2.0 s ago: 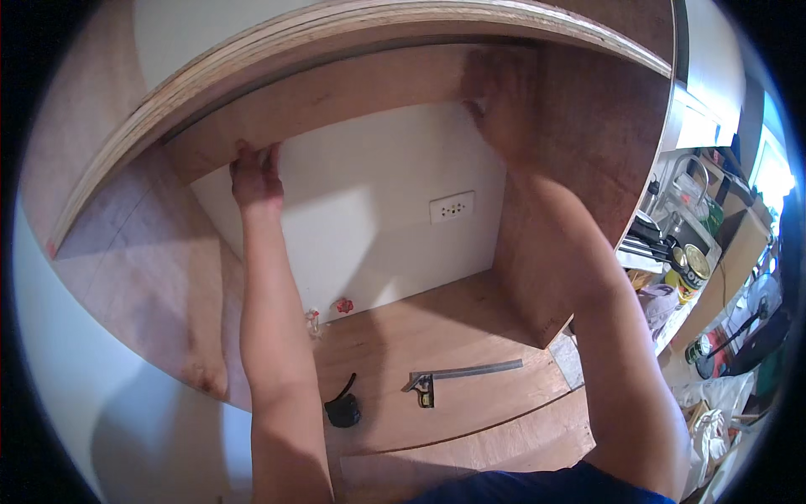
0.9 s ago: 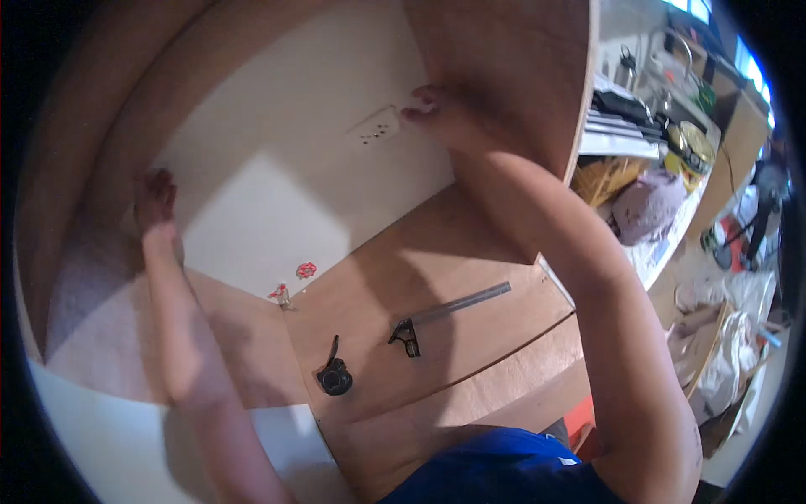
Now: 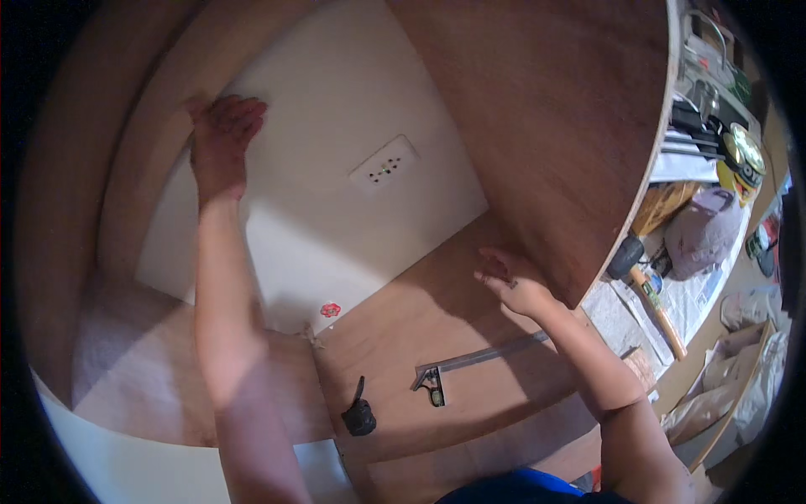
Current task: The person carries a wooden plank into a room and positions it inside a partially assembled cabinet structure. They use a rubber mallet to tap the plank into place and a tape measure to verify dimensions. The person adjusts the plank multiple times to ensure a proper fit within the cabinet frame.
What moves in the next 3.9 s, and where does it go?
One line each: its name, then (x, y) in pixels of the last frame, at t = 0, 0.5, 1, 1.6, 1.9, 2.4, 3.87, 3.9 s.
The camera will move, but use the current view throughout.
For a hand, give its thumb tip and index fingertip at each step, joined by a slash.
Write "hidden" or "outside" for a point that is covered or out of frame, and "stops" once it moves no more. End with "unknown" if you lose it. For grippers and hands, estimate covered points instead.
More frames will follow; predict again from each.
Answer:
narrow plywood plank: (201, 66) (186, 99) (193, 107) (189, 110) (186, 111) (181, 119) (184, 96) (182, 97)
left hand: (197, 105)/(235, 107) (185, 163)/(142, 148) (144, 234)/(148, 236) (137, 239)/(148, 231) (135, 246)/(140, 230) (142, 236)/(141, 226) (130, 242)/(139, 231) (130, 241)/(139, 230)
right hand: (479, 277)/(485, 249) outside/(366, 9) outside outside outside outside outside outside

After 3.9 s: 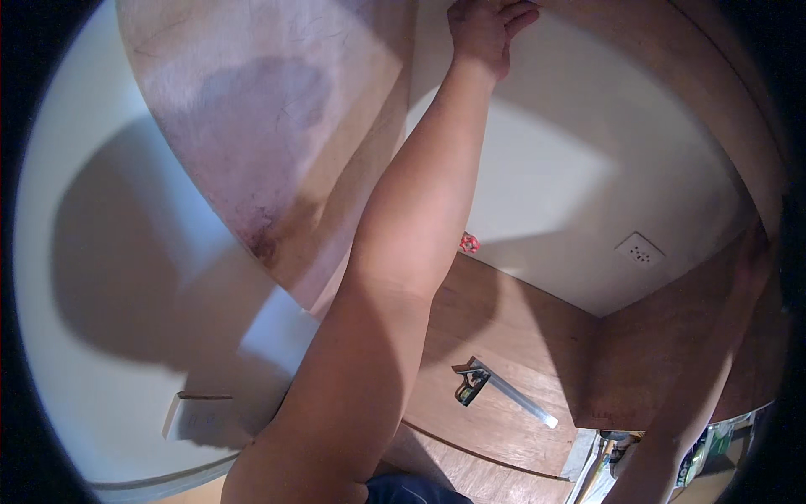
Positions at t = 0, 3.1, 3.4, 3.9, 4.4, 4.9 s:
narrow plywood plank: (674, 53) hidden hidden outside (672, 34) (708, 91)
black rubber mallet with wooden handle: (604, 454) (604, 454) (604, 454) (604, 454) (604, 454) (601, 473)
left hand: outside outside outside outside (658, 113)/(682, 91) (692, 104)/(722, 96)
right hand: (778, 232)/(776, 212) (767, 218)/(777, 219) (759, 227)/(772, 224) (524, 463)/(545, 441) (558, 480)/(579, 471) (589, 489)/(586, 491)

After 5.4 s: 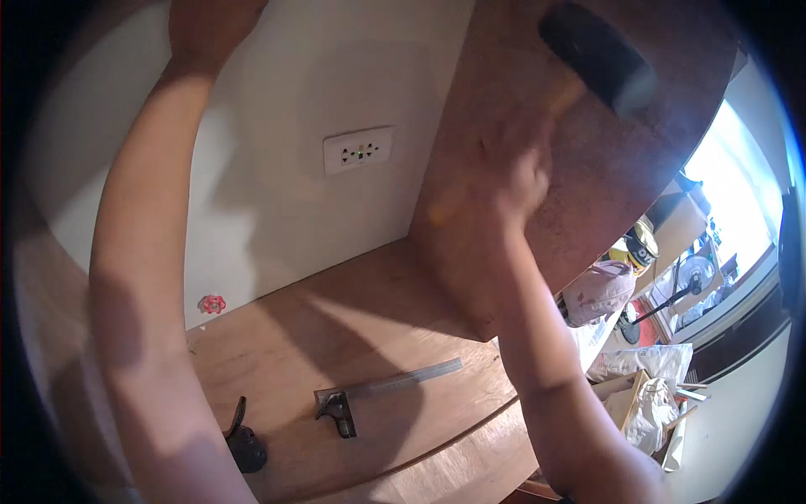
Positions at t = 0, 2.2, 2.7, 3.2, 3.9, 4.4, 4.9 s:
black rubber mallet with wooden handle: (560, 98) (499, 6) (510, 11) (589, 3) (518, 1) (513, 0) outside
right hand: (543, 130)/(516, 129) (544, 52)/(520, 39) (564, 61)/(551, 46) (580, 29)/(547, 42) (492, 24)/(487, 24) (504, 11)/(487, 25) (510, 2)/(484, 2)

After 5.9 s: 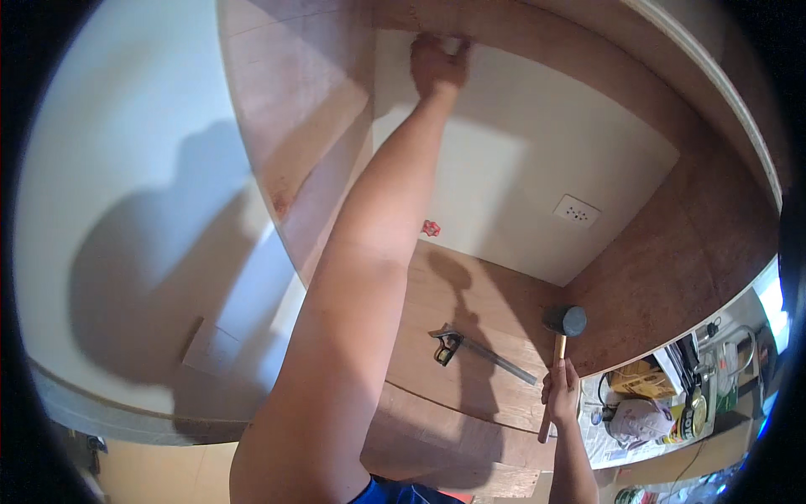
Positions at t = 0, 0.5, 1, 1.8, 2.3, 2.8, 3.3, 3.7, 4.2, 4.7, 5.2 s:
narrow plywood plank: (557, 44) (571, 43) (558, 30) (572, 54) (547, 64) (589, 66) stops
black rubber mallet with wooden handle: (560, 346) (476, 41) (414, 25) (449, 12) (505, 390) (530, 439) (505, 440) (509, 437) (511, 437) (528, 429) (523, 425)
left hand: (476, 45)/(454, 32) (422, 25)/(418, 28) (413, 25)/(420, 32) (432, 31)/(437, 34) (412, 38)/(411, 49) (476, 203)/(466, 174) (516, 6)/outside (524, 12)/outside (528, 18)/outside outside outside
right hand: (562, 356)/(552, 369) (486, 59)/(500, 58) (413, 26)/(440, 32) (463, 28)/(481, 31) (503, 405)/(504, 412) (526, 460)/(535, 452) (510, 459)/(518, 446) (514, 457)/(522, 444) (515, 456)/(522, 444) (524, 450)/(531, 445) (524, 441)/(529, 435)

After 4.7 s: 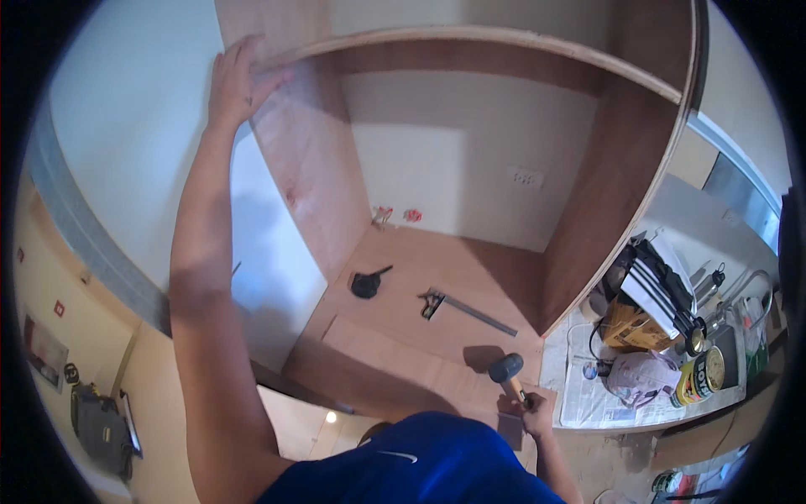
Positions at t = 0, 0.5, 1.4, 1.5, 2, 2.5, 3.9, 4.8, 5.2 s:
narrow plywood plank: (472, 58) (472, 58) (472, 58) (472, 58) (472, 58) (447, 53) (444, 52) (447, 53) (454, 53)
black rubber mallet with wooden handle: (515, 383) (509, 377) (506, 378) (503, 378) (502, 376) (474, 294) (404, 169) (360, 108) (362, 90)
left hand: (278, 68)/(260, 34) (348, 53)/(349, 10) (389, 44)/(386, 24) (388, 41)/(383, 17) (416, 87)/(374, 62) (415, 73)/(374, 45) (418, 73)/(388, 41) (426, 56)/(401, 38) (430, 56)/(408, 40)
right hand: (512, 403)/(522, 401) (509, 392)/(518, 390) (509, 392)/(516, 389) (508, 393)/(514, 388) (508, 393)/(513, 385) (484, 321)/(490, 311) (433, 182)/(428, 176) (384, 97)/(394, 91) (379, 92)/(386, 86)

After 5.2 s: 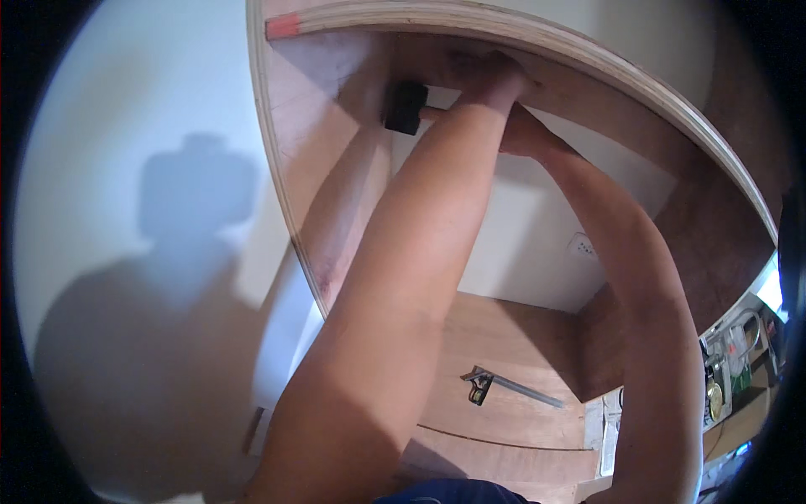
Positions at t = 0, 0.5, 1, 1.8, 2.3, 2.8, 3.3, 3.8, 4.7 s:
narrow plywood plank: (554, 92) (558, 91) (556, 89) (555, 89) (550, 85) (544, 87) (541, 82) (538, 81) (546, 89)
black rubber mallet with wooden handle: (431, 113) (636, 214) (672, 205) (666, 200) (658, 205) (580, 201) (412, 143) (419, 115) (518, 203)
left hand: (528, 88)/(492, 56) (503, 104)/(469, 66) (495, 105)/(455, 56) (498, 103)/(455, 54) (495, 101)/(456, 51) (468, 105)/(426, 65) (505, 74)/(467, 61) (505, 70)/(469, 56) (492, 69)/(471, 55)
right hand: (464, 124)/(464, 115) (649, 238)/(649, 234) (675, 225)/(674, 224) (674, 226)/(673, 228) (674, 216)/(676, 219) (607, 222)/(607, 214) (473, 150)/(483, 148) (459, 120)/(465, 117) (545, 215)/(548, 217)

